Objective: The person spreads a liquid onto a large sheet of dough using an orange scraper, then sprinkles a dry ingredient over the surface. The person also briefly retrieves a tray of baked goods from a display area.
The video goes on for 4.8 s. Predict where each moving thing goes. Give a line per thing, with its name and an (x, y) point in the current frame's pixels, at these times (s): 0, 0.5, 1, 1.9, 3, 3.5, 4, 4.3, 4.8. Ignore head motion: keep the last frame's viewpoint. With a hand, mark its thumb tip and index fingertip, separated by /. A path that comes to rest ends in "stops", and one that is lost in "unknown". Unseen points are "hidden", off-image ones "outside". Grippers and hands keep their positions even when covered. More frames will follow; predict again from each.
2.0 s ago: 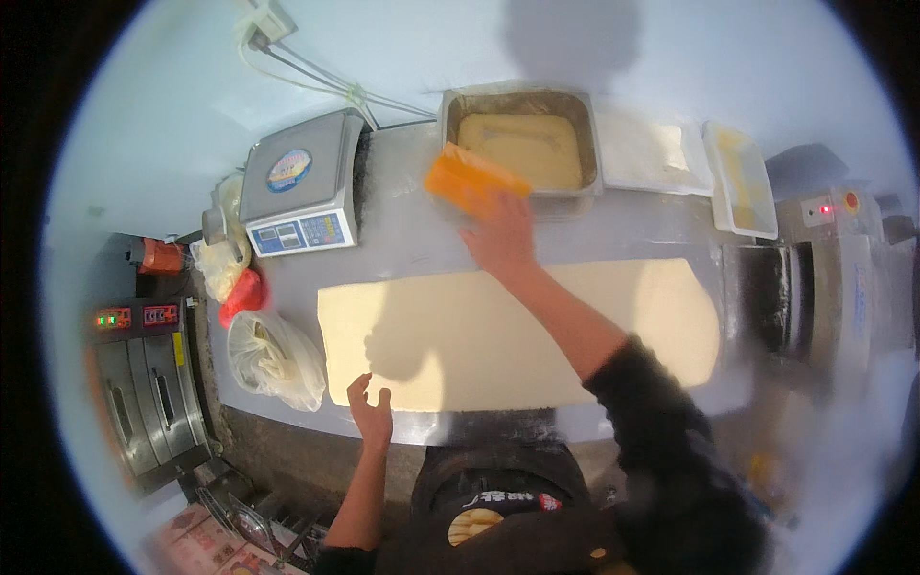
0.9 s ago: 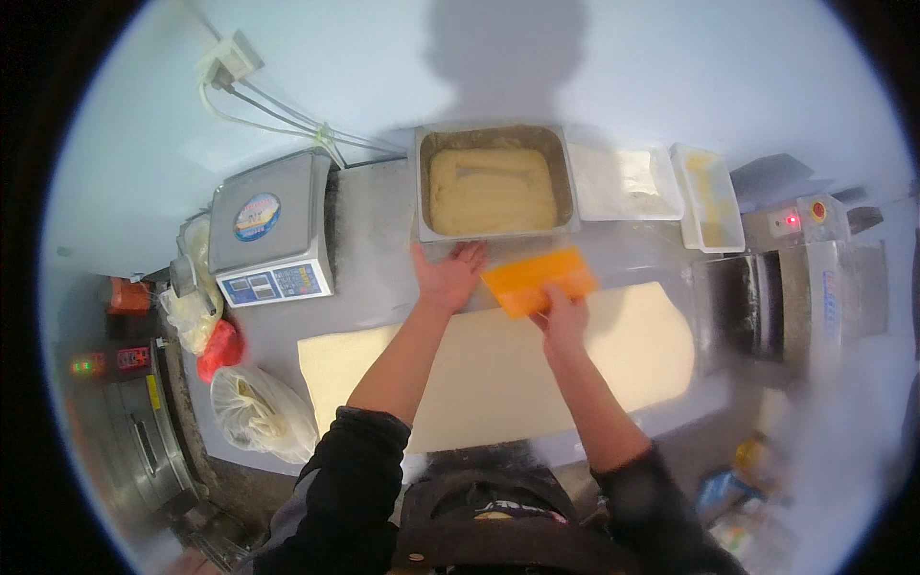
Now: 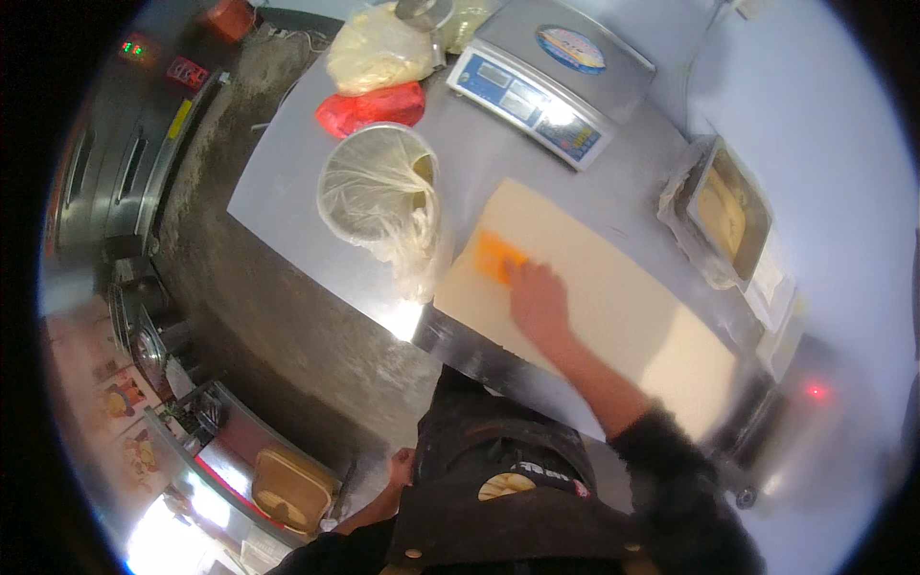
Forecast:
orange plastic scraper: (502, 259) (594, 243) (516, 343) (647, 286) (644, 356) (616, 418) (660, 360) (655, 413) (700, 379)
left hand: (418, 451)/(418, 454) (441, 457)/(440, 456) (483, 492)/(480, 491) (489, 496)/(486, 495) (508, 502)/(504, 502) (526, 506)/(523, 507) (525, 506)/(522, 507) (520, 503)/(517, 504) (514, 505)/(511, 507)
right hand: (521, 287)/(514, 265) (605, 263)/(598, 243) (540, 357)/(530, 346) (653, 302)/(652, 289) (657, 369)/(652, 357) (626, 429)/(622, 418) (671, 376)/(668, 367) (664, 423)/(661, 412) (706, 393)/(704, 384)

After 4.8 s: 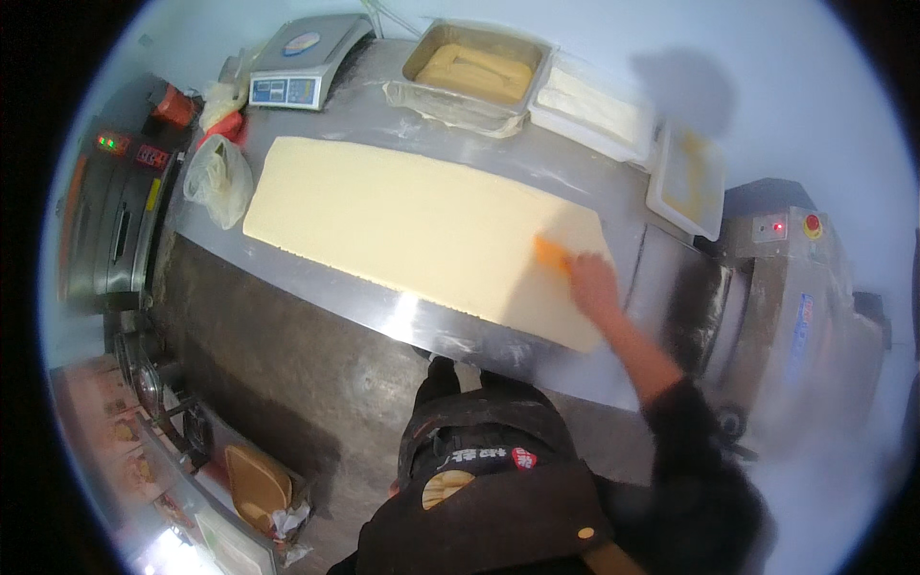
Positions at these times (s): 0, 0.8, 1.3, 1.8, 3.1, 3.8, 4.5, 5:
orange plastic scraper: (556, 257) (586, 283) (558, 317) (509, 123) (468, 182) (469, 79) (498, 167) (427, 168)
left hand: (408, 469)/(409, 473) (396, 452)/(396, 457) (370, 414)/(371, 419) (385, 159)/(407, 164) (282, 300)/(308, 307) (346, 155)/(370, 158) (359, 117)/(380, 110) (295, 288)/(305, 287)
right hand: (576, 275)/(570, 264) (601, 303)/(598, 292) (568, 318)/(558, 310) (516, 119)/(515, 119) (467, 196)/(474, 199) (471, 80)/(479, 78) (513, 172)/(510, 167) (442, 177)/(440, 173)

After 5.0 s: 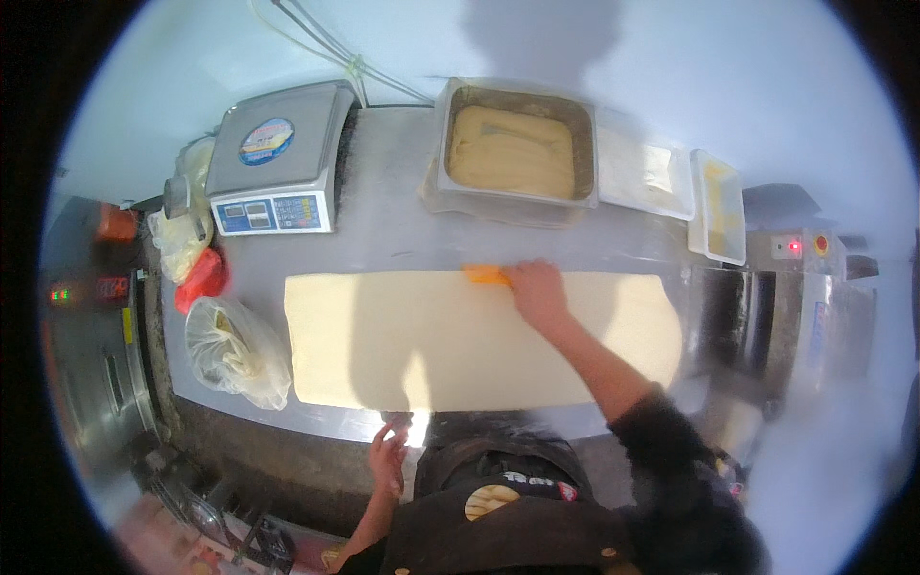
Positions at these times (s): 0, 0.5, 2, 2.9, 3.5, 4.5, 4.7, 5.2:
orange plastic scraper: (493, 275) (404, 279) (680, 272) (716, 367) (708, 410) (486, 191) (452, 175) (458, 183)
left hand: (391, 435)/(391, 422) (400, 449)/(402, 432) (510, 447)/(498, 432) (656, 310)/(642, 269) (638, 399)/(662, 363) (375, 425)/(337, 416) (343, 423)/(307, 412) (273, 389)/(240, 382)
right hand: (517, 284)/(509, 277) (422, 287)/(409, 276) (689, 280)/(679, 269) (706, 376)/(702, 374) (698, 414)/(694, 411) (492, 206)/(483, 178) (465, 190)/(462, 161) (390, 273)/(384, 244)

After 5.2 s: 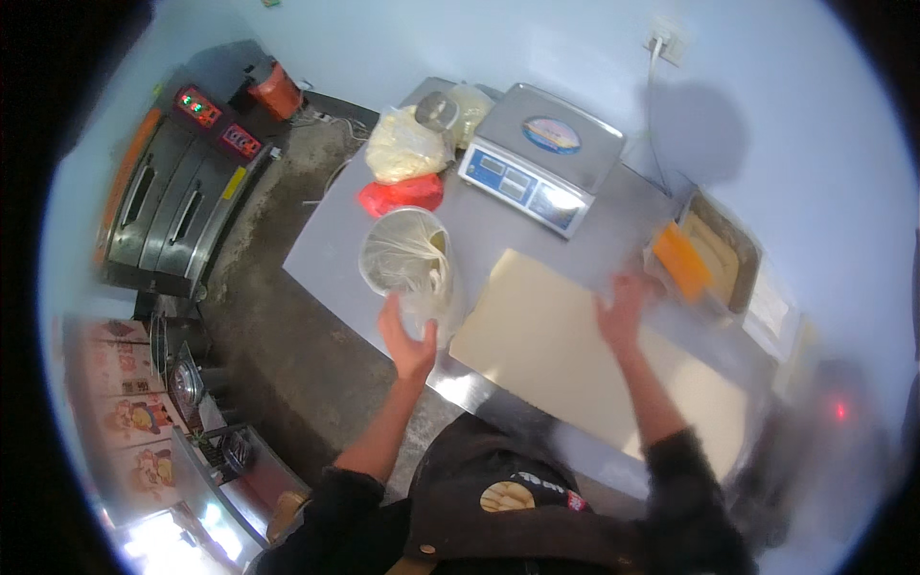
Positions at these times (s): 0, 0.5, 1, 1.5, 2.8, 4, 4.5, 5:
round metal bowl of seasoning powder: (405, 254) (405, 254) (405, 254) (426, 256) (444, 249) stops
translucent plastic bag: (411, 276) (416, 277) (389, 247) (396, 291) (387, 234) (382, 221) stops
left hand: (431, 328)/(406, 302) (400, 294)/(395, 285) (396, 317)/(398, 291) (383, 210)/(398, 214) (403, 264)/(401, 248) (418, 276)/(418, 256) stops
right hand: (599, 296)/(610, 273) (441, 265)/(434, 247) (416, 229)/(439, 195) (454, 247)/(470, 233) (481, 242)/(488, 240) (446, 265)/(450, 251) (426, 266)/(433, 259) (435, 271)/(440, 264)

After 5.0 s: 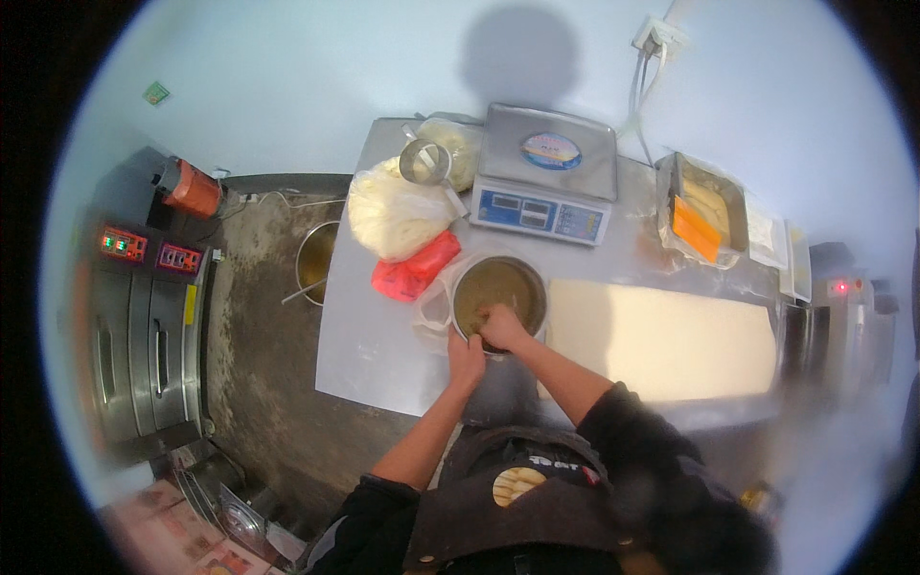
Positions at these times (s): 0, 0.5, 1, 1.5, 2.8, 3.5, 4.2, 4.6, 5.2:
round metal bowl of seasoning powder: (499, 302) (485, 297) (489, 277) stops
left hand: (473, 338)/(464, 315) (464, 329)/(456, 317) (447, 367)/(434, 350) (480, 376)/(465, 357) (550, 267)/(541, 247) (573, 270)/(573, 258) (628, 273)/(620, 268) (690, 281)/(678, 280) (745, 293)/(737, 291)
right hand: (483, 324)/(481, 315) (487, 293)/(484, 292) (666, 326)/(654, 317) (720, 369)/(718, 359) (663, 331)/(662, 326) (655, 321)/(648, 313) (710, 317)/(704, 311) (753, 326)/(749, 321) (766, 325)/(764, 322)

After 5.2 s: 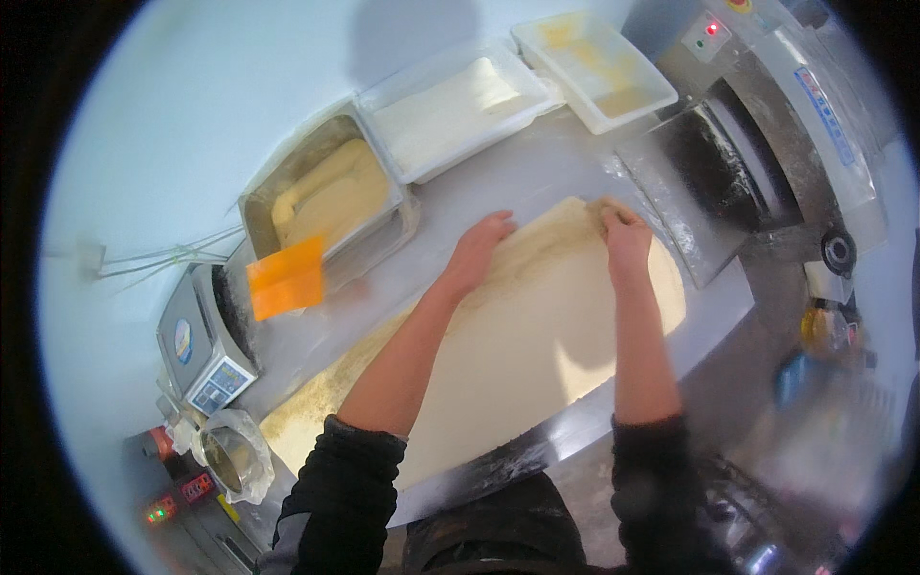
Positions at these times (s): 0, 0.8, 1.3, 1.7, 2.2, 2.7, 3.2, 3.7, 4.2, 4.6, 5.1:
left hand: (498, 220)/(506, 213) (305, 408)/(305, 389) (287, 447)/(270, 424) (289, 449)/(269, 424) (291, 454)/(270, 427) (280, 483)/(281, 462) (265, 480)/(276, 467) (281, 469)/(292, 465) (285, 421)/(286, 407) (346, 399)/(319, 375) (404, 373)/(357, 359)
right hand: (611, 210)/(610, 205) (581, 334)/(580, 311) (354, 417)/(362, 404) (328, 425)/(327, 415) (315, 426)/(313, 410) (254, 466)/(242, 457) (253, 454)/(254, 448) (277, 448)/(271, 438) (437, 384)/(434, 375) (504, 325)/(501, 315) (545, 286)/(545, 285)

